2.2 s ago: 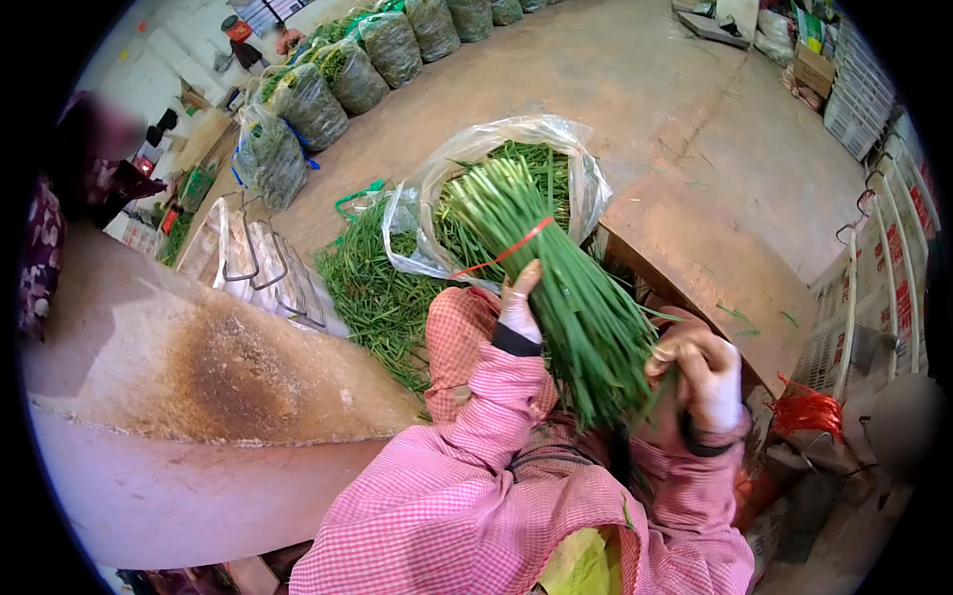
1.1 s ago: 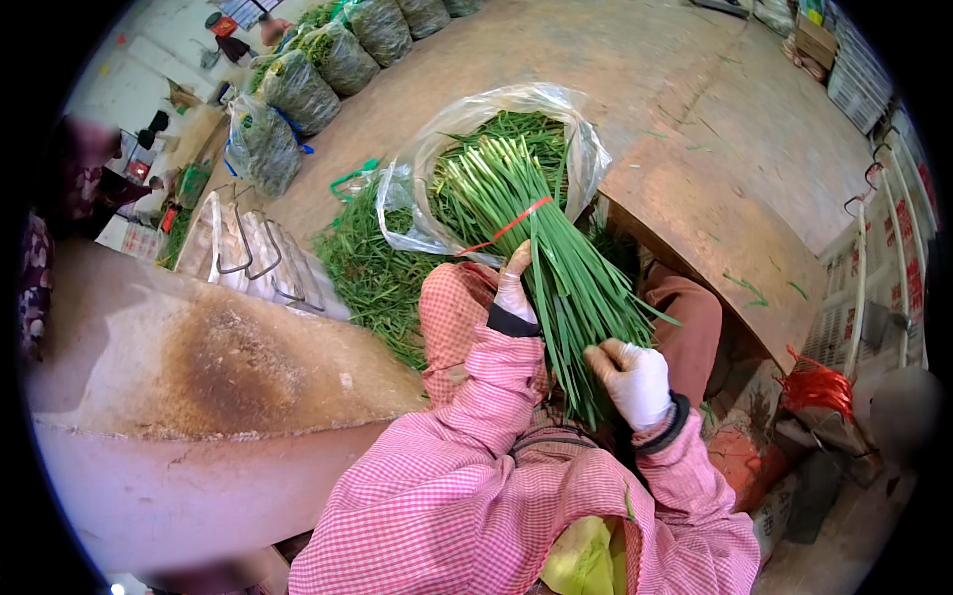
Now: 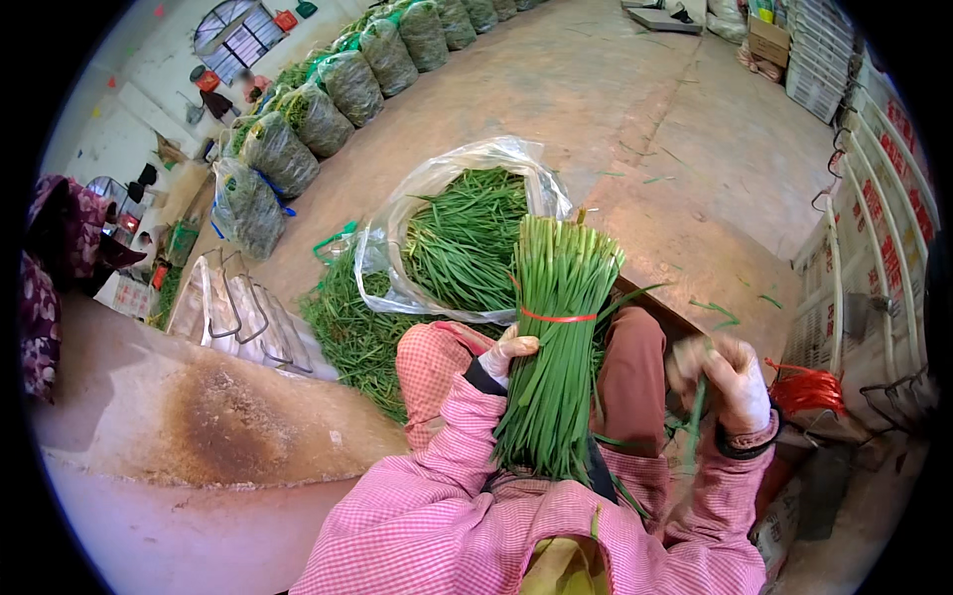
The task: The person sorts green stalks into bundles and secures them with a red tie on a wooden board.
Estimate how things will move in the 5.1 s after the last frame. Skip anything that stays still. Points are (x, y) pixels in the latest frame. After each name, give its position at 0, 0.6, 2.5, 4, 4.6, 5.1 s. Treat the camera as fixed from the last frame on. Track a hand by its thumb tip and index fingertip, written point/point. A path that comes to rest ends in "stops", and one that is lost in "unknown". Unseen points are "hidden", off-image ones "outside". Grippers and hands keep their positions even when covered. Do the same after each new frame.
thick bundle of green stalks with red band: (555, 345) (559, 365) (659, 340) outside outside outside
left hand: (536, 346)/(566, 316) (521, 367)/(567, 347) (663, 281)/(666, 271) (687, 405)/(701, 390) (656, 375)/(657, 367) (651, 382)/(661, 365)
right hand: (688, 353)/(687, 341) (638, 308)/(642, 287) (632, 397)/(651, 385) outside/(687, 586) outside (678, 558)/(675, 559)

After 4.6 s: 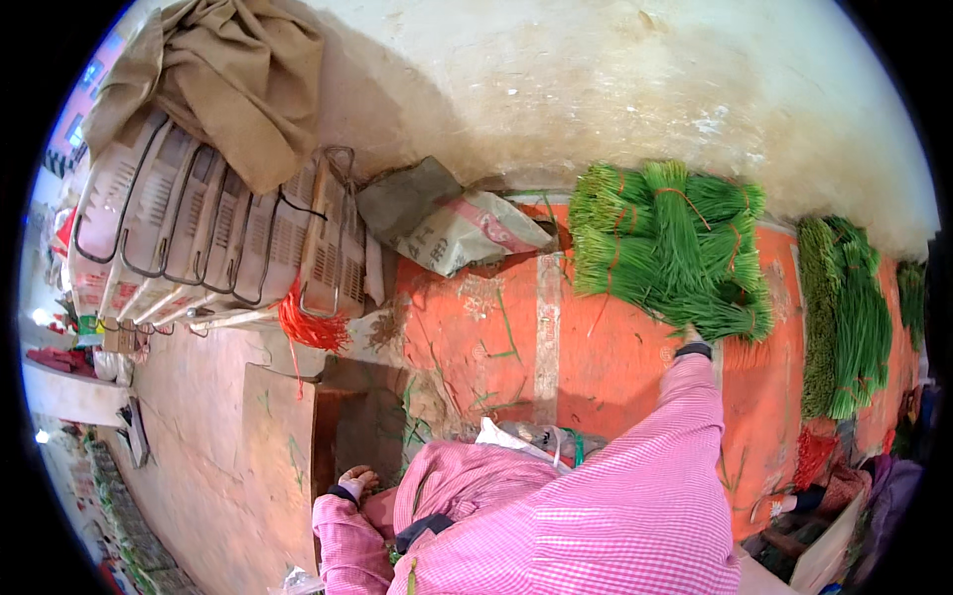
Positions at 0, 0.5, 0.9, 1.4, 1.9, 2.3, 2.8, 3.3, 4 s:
thick bundle of green stalks with red band: (712, 309) (690, 280) hidden hidden hidden hidden hidden hidden hidden
thin red tie: hidden hidden (300, 374) (273, 448) (275, 457) stops
left hand: (367, 472)/(365, 467) (367, 487)/(355, 476) (348, 524)/(333, 517) outside outside outside outside outside outside
right hand: (682, 317)/(677, 328) (528, 309)/(531, 309) (339, 358)/(317, 347) (277, 427)/(280, 422) (296, 520)/(285, 519) outside outside outside outside

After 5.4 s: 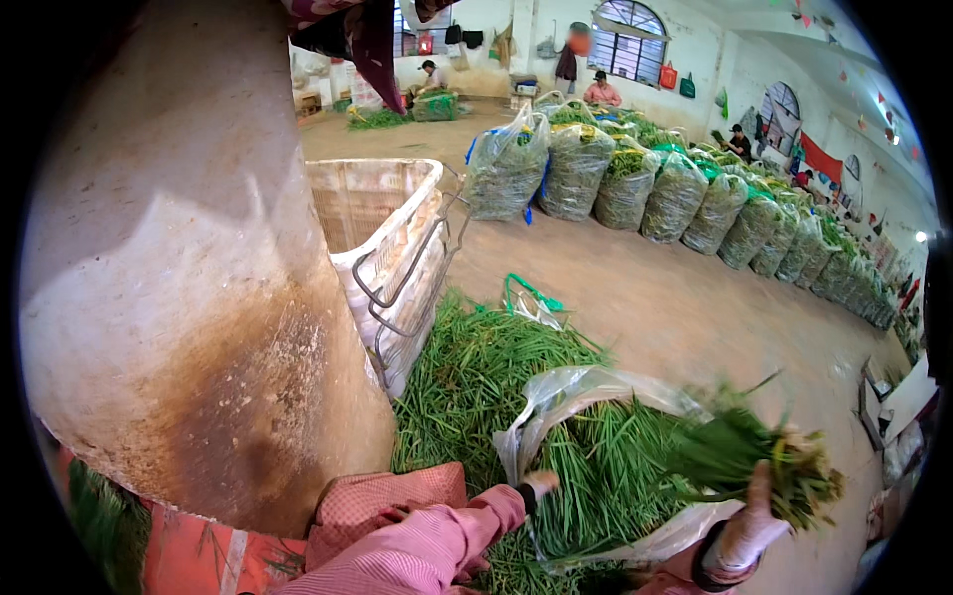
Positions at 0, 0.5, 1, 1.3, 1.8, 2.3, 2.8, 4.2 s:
loose handful of green stalks: (744, 458) (407, 490) (538, 568) outside outside outside outside (404, 591)
left hand: (564, 479)/(558, 476) (502, 561)/(547, 510) (528, 594)/(546, 493) outside outside outside/(365, 574) (341, 594)/(371, 570) (339, 585)/(359, 568)
right hand: (756, 467)/(788, 443) (409, 509)/(429, 426) (512, 575)/(542, 544) outside/(536, 578) (561, 588)/(540, 589) outside/(472, 592) outside outside

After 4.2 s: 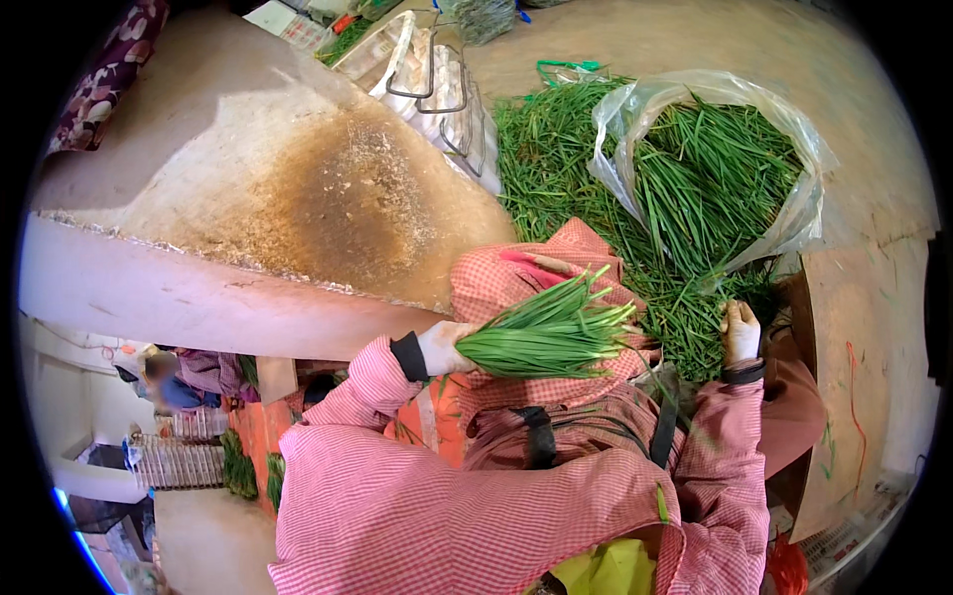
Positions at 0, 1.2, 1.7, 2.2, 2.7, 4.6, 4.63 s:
loose handful of green stalks: (542, 336) (548, 353) (539, 359) (539, 372) (542, 377) (541, 333) (546, 332)
left hand: (485, 367)/(497, 341) (513, 419)/(524, 416) (501, 418)/(522, 395) (488, 427)/(507, 406) (493, 433)/(504, 407) (477, 387)/(500, 368) (480, 388)/(501, 373)
right hand: (731, 300)/(720, 304) (628, 344)/(630, 320) (598, 353)/(600, 352) (695, 327)/(699, 326) (644, 317)/(638, 323) (685, 308)/(674, 302) (674, 309)/(660, 300)

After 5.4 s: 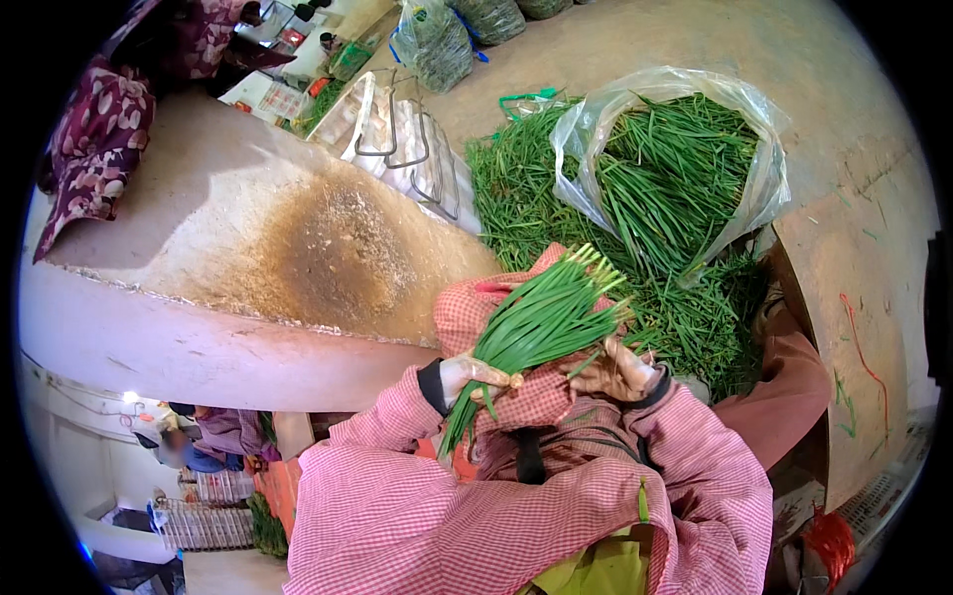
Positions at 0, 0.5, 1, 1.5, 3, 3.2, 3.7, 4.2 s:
loose handful of green stalks: (536, 320) (523, 280) (551, 306) (576, 339) (562, 221) (573, 221) (591, 367) (592, 364)
left hand: (504, 379)/(517, 381) (492, 316)/(508, 320) (523, 359)/(539, 364) (498, 355)/(528, 328) (484, 205)/(530, 178) (494, 213)/(536, 181) (536, 385)/(544, 317) (577, 403)/(600, 370)
right hand: (607, 336)/(586, 336) (674, 314)/(672, 314) (600, 294)/(588, 296) (642, 290)/(619, 285) (631, 322)/(628, 332) (601, 290)/(564, 296) (633, 299)/(595, 283) (681, 307)/(669, 306)

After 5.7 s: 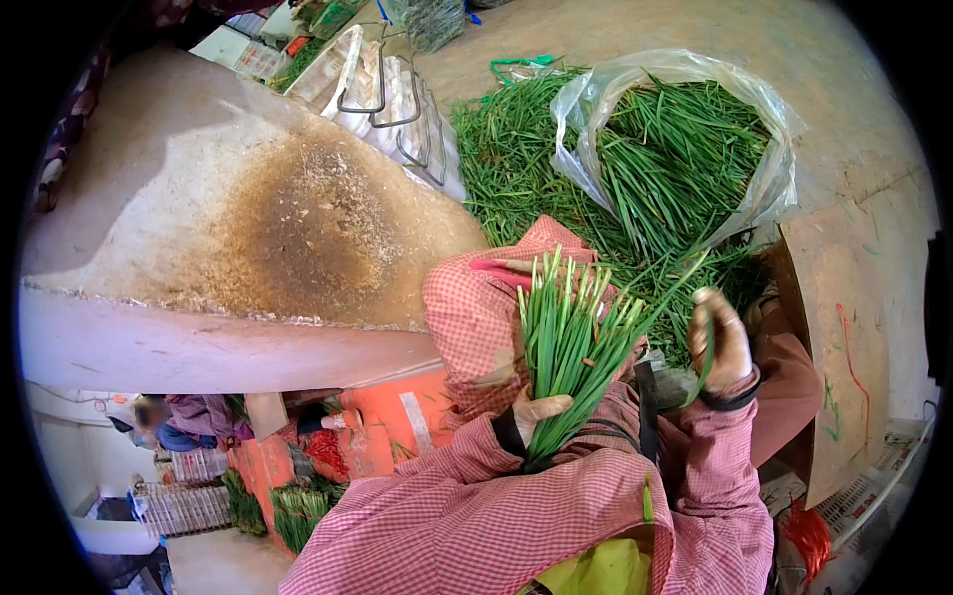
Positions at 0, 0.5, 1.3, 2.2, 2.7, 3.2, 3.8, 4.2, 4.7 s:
loose handful of green stalks: (572, 354) (573, 363) (594, 360) (453, 247) (584, 285) (487, 235) (547, 259) (521, 260) (514, 274)
left hand: (569, 402)/(588, 366) (557, 392)/(592, 377) (587, 428)/(599, 386) (523, 259)/(534, 237) (586, 342)/(608, 310) (456, 244)/(456, 213) (451, 218)/(442, 213) (429, 220)/(417, 209) (432, 246)/(406, 216)
right hand: (711, 297)/(698, 300) (633, 352)/(629, 344) (684, 279)/(686, 268) (460, 278)/(447, 198) (570, 312)/(590, 268) (484, 266)/(449, 203) (729, 321)/(730, 319) (721, 301)/(715, 295) (694, 276)/(692, 274)

